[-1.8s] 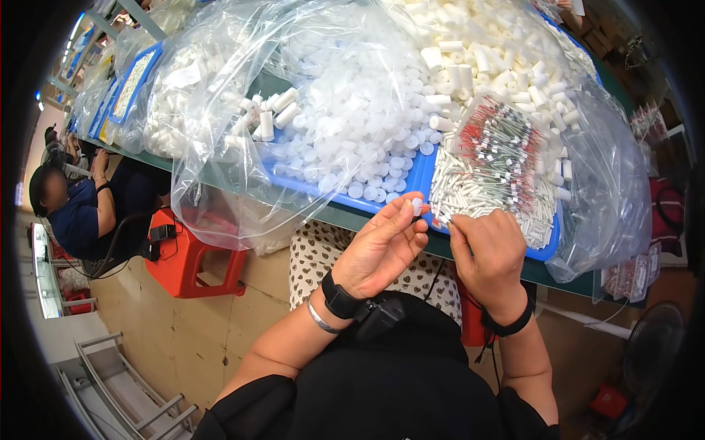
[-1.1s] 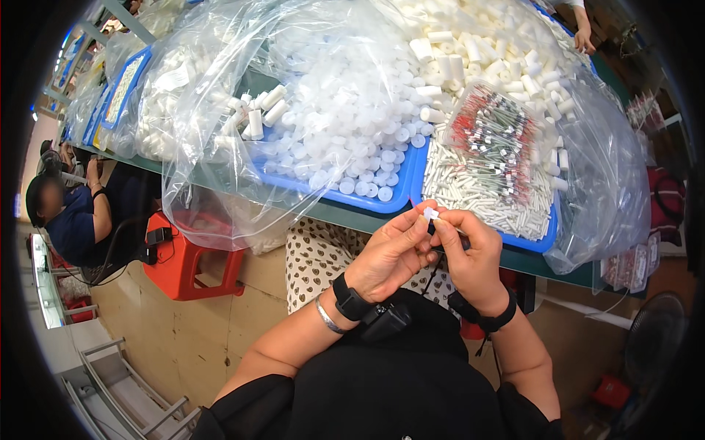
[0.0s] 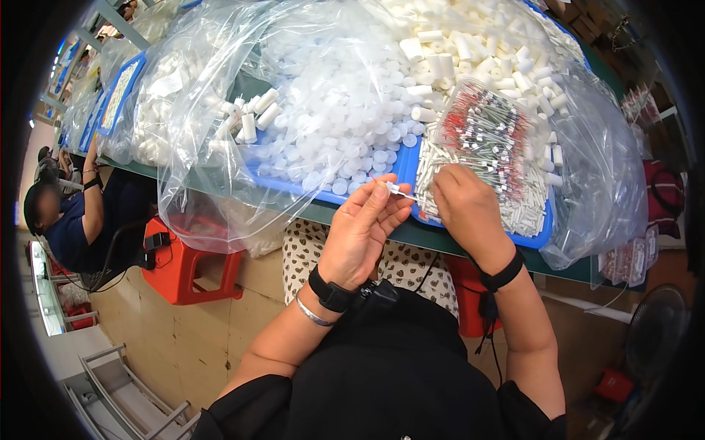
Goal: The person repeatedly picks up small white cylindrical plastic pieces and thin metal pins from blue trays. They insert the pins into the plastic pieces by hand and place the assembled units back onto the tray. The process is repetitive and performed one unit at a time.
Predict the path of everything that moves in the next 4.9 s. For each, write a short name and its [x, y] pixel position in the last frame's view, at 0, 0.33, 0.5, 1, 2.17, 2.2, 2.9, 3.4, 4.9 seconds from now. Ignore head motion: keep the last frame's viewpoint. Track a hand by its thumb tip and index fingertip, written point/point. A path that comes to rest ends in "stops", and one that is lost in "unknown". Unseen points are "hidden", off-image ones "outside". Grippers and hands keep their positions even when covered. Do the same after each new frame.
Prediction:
translucent round plastic cap: [390, 187] [386, 181] [385, 181] [385, 183] [386, 188] [391, 190] [374, 182] [368, 181] [421, 218]
thin metal pin with white head: [405, 196] [404, 189] [405, 189] [402, 191] [401, 195] [404, 196] [389, 190] [385, 190] [433, 230]
thin white sleeve: hidden [437, 200] [437, 199] [432, 198] [423, 201] [423, 201] [400, 194] [395, 192] hidden
left hand: [378, 186]/[393, 177] [374, 181]/[388, 171] [372, 180]/[386, 172] [372, 183]/[387, 173] [376, 188]/[391, 177] [380, 190]/[395, 178] [365, 184]/[382, 172] [358, 180]/[376, 172] [425, 226]/[432, 202]
right hand: [442, 189]/[445, 191] [442, 207]/[442, 202] [443, 207]/[444, 201] [443, 205]/[444, 198] [440, 208]/[441, 202] [438, 209]/[440, 202] [420, 167]/[422, 166] [426, 117]/[429, 119] [447, 232]/[445, 223]

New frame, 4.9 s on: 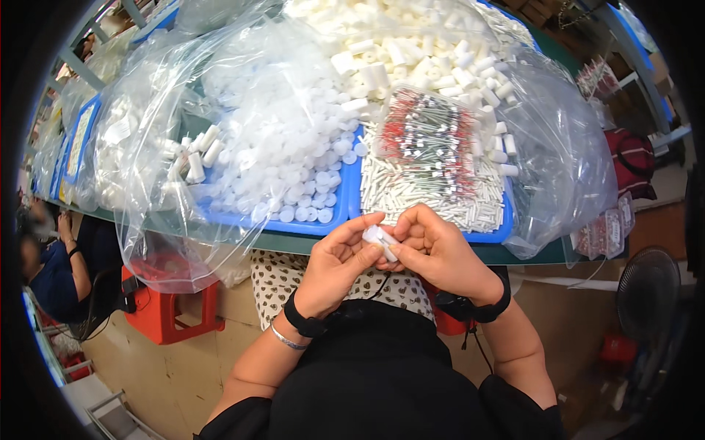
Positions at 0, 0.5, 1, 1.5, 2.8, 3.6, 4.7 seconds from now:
translucent round plastic cap: [370, 233] [353, 239] [351, 241] [347, 240] [370, 253] [358, 231] hidden
thin metal pin with white head: [384, 244] [394, 261] [393, 260] [392, 246] hidden hidden hidden
white cylindrical piece: [388, 246] [369, 247] [373, 251] [371, 244] [382, 255] [368, 239] hidden
left hand: [375, 241]/[380, 215] [376, 244]/[378, 230] [359, 234]/[377, 227] [363, 231]/[370, 238] [361, 236]/[395, 222] [334, 223]/[373, 205] [327, 225]/[325, 205]
right hand: [398, 244]/[395, 235] [509, 178]/[508, 165] [515, 150]/[523, 145] [433, 249]/[427, 220] [375, 261]/[379, 242] [367, 244]/[361, 239] [441, 180]/[440, 169]

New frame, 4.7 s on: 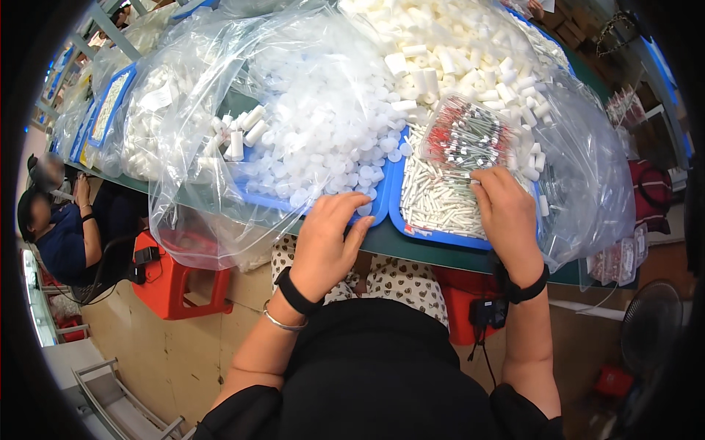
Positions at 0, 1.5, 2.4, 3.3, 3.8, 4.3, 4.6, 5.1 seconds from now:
translucent round plastic cap: [363, 208] [383, 218] [406, 230] [382, 212] [375, 206] [400, 219] [400, 226] [389, 220]
thin metal pin with white head: hidden [413, 234] [415, 232] [400, 219] [391, 212] [410, 226] [408, 231] [406, 232]
thin white sleeve: hidden hidden hidden hidden [416, 221] [417, 230] [415, 232] [412, 236]
left hand: [367, 217]/[367, 198] [368, 211]/[392, 210] [394, 228]/[413, 227] [370, 209]/[385, 203] [363, 205]/[378, 196] [391, 220]/[403, 208] [393, 226]/[406, 215] [376, 216]/[393, 208]
right hand: [478, 188]/[478, 178] [422, 242]/[426, 238] [418, 238]/[422, 240] [425, 210]/[428, 206] [426, 226]/[430, 219] [414, 234]/[411, 227] [410, 242]/[411, 235] [543, 206]/[549, 207]

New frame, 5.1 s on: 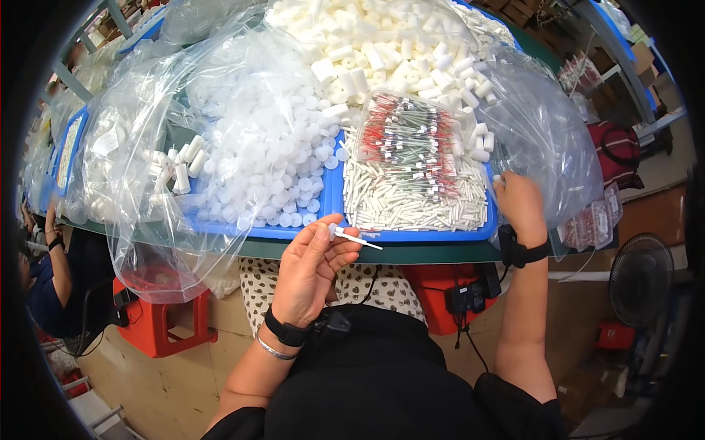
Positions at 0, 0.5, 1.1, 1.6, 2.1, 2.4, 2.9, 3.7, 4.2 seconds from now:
translucent round plastic cap: [334, 229] [343, 232] [359, 242] [362, 253] [352, 239] [361, 243] [343, 241] [336, 250] [336, 247]
thin metal pin with white head: [352, 238] [361, 243] [373, 258] [373, 270] [373, 247] [376, 249] [382, 262] [375, 258] [378, 252]
thin white sleeve: [359, 241] [367, 246] [378, 263] [377, 275] [380, 250] hidden hidden hidden hidden
white cylindrical piece: hidden [489, 169] [385, 243] [382, 255] [370, 250] [375, 250] [362, 251] stops
left hand: [319, 227]/[337, 215] [330, 230]/[351, 221] [353, 242]/[365, 233] [355, 250]/[367, 246] [341, 237]/[361, 231] [355, 247]/[365, 232] [353, 242]/[361, 236] [343, 240]/[362, 246] [348, 236]/[358, 241]
right hand: [500, 185]/[506, 184] [488, 181]/[488, 174] [390, 248]/[377, 232] [386, 253]/[377, 249] [375, 258]/[386, 248] [383, 250]/[385, 242] [470, 165]/[471, 164] [518, 157]/[513, 149] [405, 256]/[408, 233]

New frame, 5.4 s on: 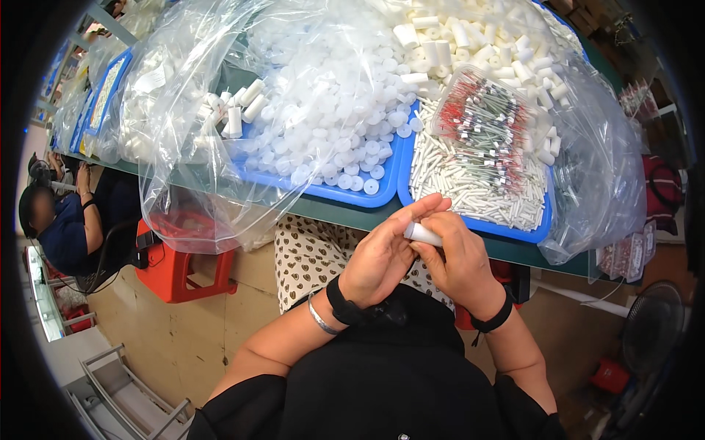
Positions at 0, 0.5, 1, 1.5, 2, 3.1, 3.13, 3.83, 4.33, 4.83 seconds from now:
translucent round plastic cap: [410, 230] [425, 237] [432, 222] [416, 197] [406, 191] hidden hidden hidden hidden hidden
white cylindrical piece: [425, 234] [436, 242] [445, 231] [431, 208] [415, 205] hidden hidden hidden hidden hidden
thin metal pin with white head: hidden hidden hidden hidden hidden hidden hidden hidden [482, 141] [453, 182]
left hand: [407, 212]/[439, 199] [417, 214]/[453, 201] [415, 199]/[467, 186] [397, 174]/[441, 165] [392, 166]/[433, 165] [365, 184]/[366, 161] [364, 182]/[366, 160] [376, 170]/[378, 154] [381, 167]/[382, 158] [389, 170]/[393, 167]
right hand: [417, 242]/[427, 222] [425, 245]/[437, 227] [437, 240]/[450, 220] [423, 217]/[424, 201] [427, 192]/[403, 215] [489, 149]/[491, 141] [486, 147]/[488, 138] [478, 132]/[477, 126] [482, 150]/[480, 129] [457, 193]/[464, 185]

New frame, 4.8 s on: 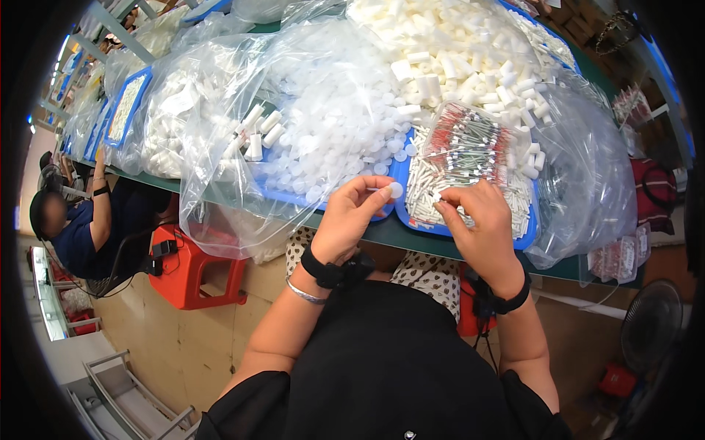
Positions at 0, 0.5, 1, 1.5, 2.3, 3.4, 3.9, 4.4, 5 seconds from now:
translucent round plastic cap: [394, 190] [404, 198] [409, 201] [420, 209] [390, 192] [430, 211] [425, 209] [444, 221] [437, 231]
thin metal pin with white head: [438, 198] [440, 215] [439, 212] [428, 211] [404, 210] [433, 218] [437, 224] [453, 240] [446, 248]
thin white sleeve: hidden hidden hidden hidden hidden [432, 227] [443, 228] [456, 245] [450, 255]
white cylindrical piece: hidden hidden hidden hidden hidden hidden [532, 166] [462, 227] [442, 249]
left hand: [387, 190]/[391, 187] [393, 195]/[405, 185] [400, 202]/[408, 188] [410, 213]/[426, 205] [376, 191]/[392, 186] [423, 215]/[432, 202] [417, 208]/[430, 201] [435, 215]/[451, 213] [434, 227]/[444, 225]
right hand: [443, 207]/[448, 201] [445, 217]/[446, 210] [449, 218]/[449, 210] [431, 218]/[435, 218] [430, 203]/[424, 198] [439, 219]/[434, 214] [530, 175]/[534, 169] [468, 235]/[469, 221] [450, 246]/[451, 240]

